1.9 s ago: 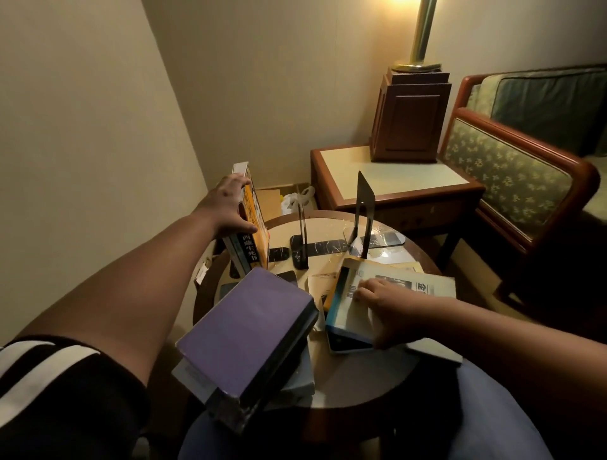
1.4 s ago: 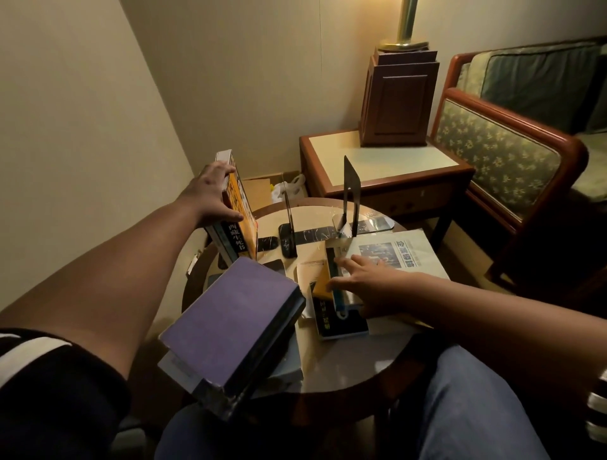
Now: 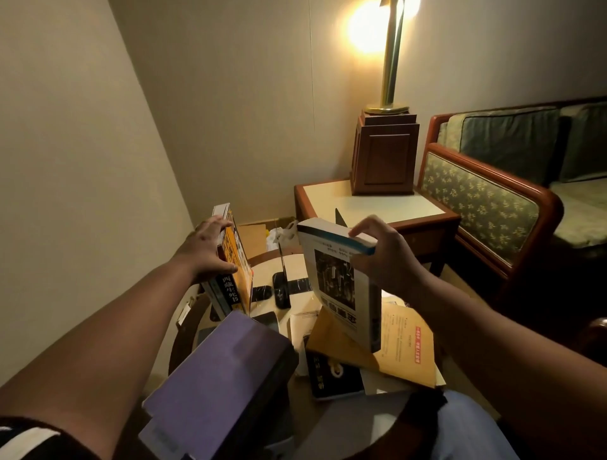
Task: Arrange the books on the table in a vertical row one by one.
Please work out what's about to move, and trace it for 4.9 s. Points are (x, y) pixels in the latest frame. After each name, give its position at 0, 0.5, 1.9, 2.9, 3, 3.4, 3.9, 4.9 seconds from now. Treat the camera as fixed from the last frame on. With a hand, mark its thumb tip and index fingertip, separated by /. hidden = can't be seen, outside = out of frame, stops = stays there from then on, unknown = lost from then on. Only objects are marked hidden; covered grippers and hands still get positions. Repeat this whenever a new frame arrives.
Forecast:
white book with teal stripe: (340, 283) (349, 285) (243, 259) (236, 258) (238, 258) (234, 260) (238, 264) (238, 264)
thick purple book: (220, 384) (220, 384) (220, 384) (220, 384) (220, 384) (220, 384) (220, 384) (237, 383)
right hand: (352, 253)/(350, 230) (355, 257)/(339, 243) (241, 238)/(229, 223) (242, 246)/(252, 253) (240, 246)/(249, 249) (237, 243)/(242, 248) (241, 281)/(246, 275) (282, 352)/(266, 316)

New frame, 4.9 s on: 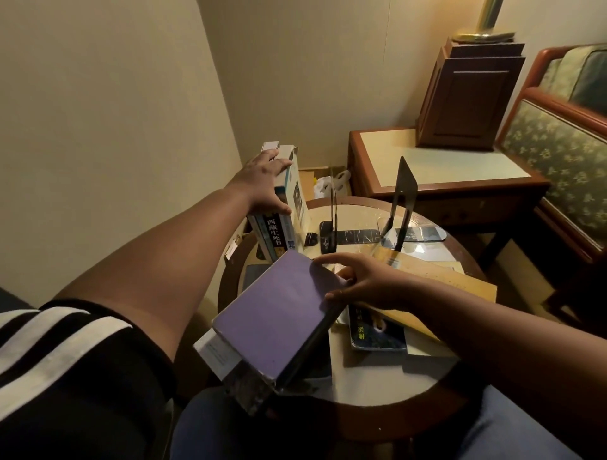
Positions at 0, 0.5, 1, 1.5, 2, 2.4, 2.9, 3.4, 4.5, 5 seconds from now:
thick purple book: (280, 318) (316, 307) (364, 275) (413, 247) (400, 249) (344, 177) (312, 168) (305, 204) (303, 213) (303, 217)
left hand: (290, 209)/(288, 159) (292, 207)/(289, 158) (292, 208)/(289, 158) (294, 207)/(291, 158) (296, 208)/(294, 158) (294, 209)/(292, 160) (294, 206)/(289, 161) (283, 196)/(283, 160) (299, 209)/(311, 165) (304, 211)/(318, 183)
right hand: (329, 298)/(315, 261) (358, 289)/(341, 248) (396, 251)/(383, 225) (417, 238)/(402, 209) (405, 234)/(391, 205) (359, 154)/(356, 119) (305, 149)/(304, 120) (294, 175)/(291, 159) (308, 216)/(303, 217) (311, 223)/(304, 224)

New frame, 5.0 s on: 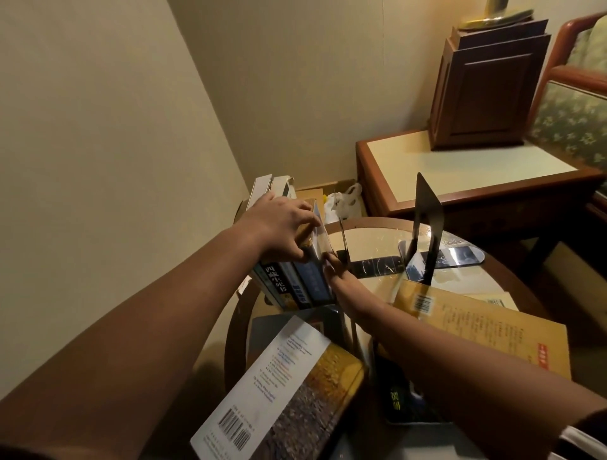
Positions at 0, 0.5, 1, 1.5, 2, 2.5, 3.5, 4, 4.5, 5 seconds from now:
brown photo-cover book with white band: (283, 394) (283, 394) (302, 409) (354, 398) (366, 331) (372, 225) (365, 171) (351, 184) (331, 203) (334, 244)
left hand: (309, 254)/(323, 218) (313, 257)/(322, 218) (314, 257)/(321, 217) (314, 257)/(322, 218) (314, 258)/(322, 219) (316, 250)/(322, 221) (310, 253)/(302, 235) (306, 255)/(309, 226) (301, 246)/(304, 227) (298, 230)/(296, 221)
right hand: (319, 266)/(312, 265) (336, 360)/(327, 335) (369, 382)/(346, 329) (407, 362)/(379, 312) (388, 287)/(370, 241) (394, 147)/(372, 109) (391, 121)/(391, 86) (365, 129)/(364, 97) (325, 155)/(318, 126) (319, 214)/(314, 184)

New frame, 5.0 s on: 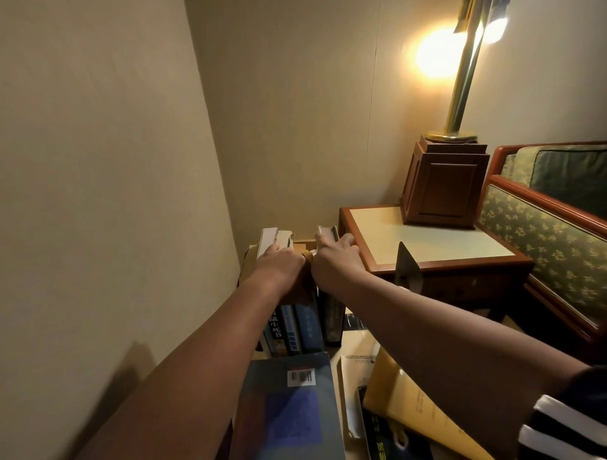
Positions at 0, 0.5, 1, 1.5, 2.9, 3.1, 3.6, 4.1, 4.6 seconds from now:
brown photo-cover book with white band: (330, 294) (333, 296) (328, 297) (334, 301) (337, 316) stops
thin mustard-yellow book: (417, 408) (417, 408) (417, 408) (417, 408) (417, 408) (445, 394) (452, 391) (459, 361) (416, 338)
left hand: (302, 278)/(300, 270) (311, 281)/(306, 270) (309, 290)/(297, 237) (339, 290)/(337, 237) (346, 297)/(344, 273) (345, 296)/(343, 272) (343, 296)/(342, 273) (343, 297)/(342, 275) (351, 295)/(342, 274)
right hand: (322, 266)/(319, 240) (309, 247)/(327, 239) (332, 257)/(334, 246) (350, 255)/(334, 250) (424, 426)/(417, 372) (472, 411)/(486, 366) (498, 405)/(513, 357) (478, 321)/(489, 275) (428, 334)/(420, 275)

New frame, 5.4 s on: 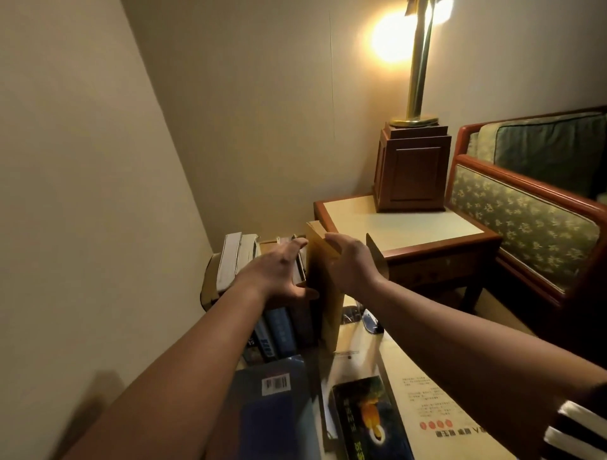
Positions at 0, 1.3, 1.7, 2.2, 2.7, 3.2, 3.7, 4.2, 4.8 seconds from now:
cream paperback with red dots: (438, 403) (438, 403) (438, 403) (438, 403) (447, 377) (460, 382) (464, 331) (478, 328) (466, 322)
left hand: (310, 296)/(306, 240) (317, 299)/(312, 242) stops
right hand: (330, 257)/(323, 238) (316, 279)/(306, 277) (332, 291)/(325, 301) (425, 423)/(420, 374) (471, 402)/(480, 364) (499, 395)/(497, 357) (477, 294)/(475, 275) (448, 279)/(447, 261) (483, 322)/(456, 267)

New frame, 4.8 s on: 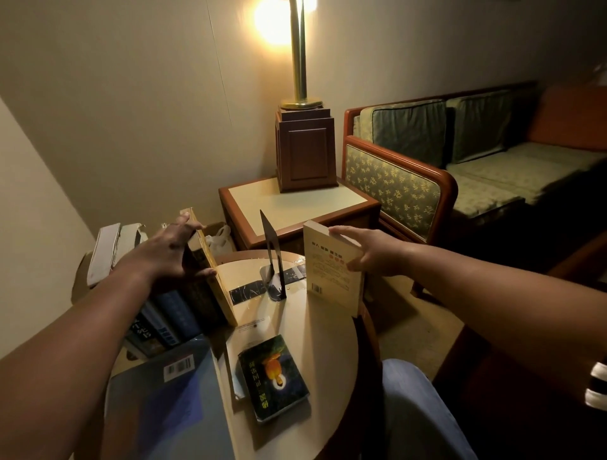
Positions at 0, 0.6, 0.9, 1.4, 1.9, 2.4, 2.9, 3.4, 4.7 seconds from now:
cream paperback with red dots: (333, 268) (317, 284) (292, 279) (250, 257) (224, 258) (219, 267) (221, 268) (227, 277) (225, 289)
left hand: (213, 275)/(204, 226) (213, 275)/(202, 225) (213, 275)/(203, 224) (212, 274)/(202, 223) (212, 274)/(202, 224) (209, 272)/(202, 222) (214, 272)/(205, 224) (224, 257)/(220, 247) (224, 258)/(218, 246)
right hand: (350, 267)/(329, 227) (336, 275)/(319, 231) (311, 264)/(292, 223) (266, 246)/(252, 204) (226, 253)/(222, 218) (228, 250)/(222, 230) (217, 257)/(216, 249) (215, 255)/(217, 249) (186, 391)/(187, 340)

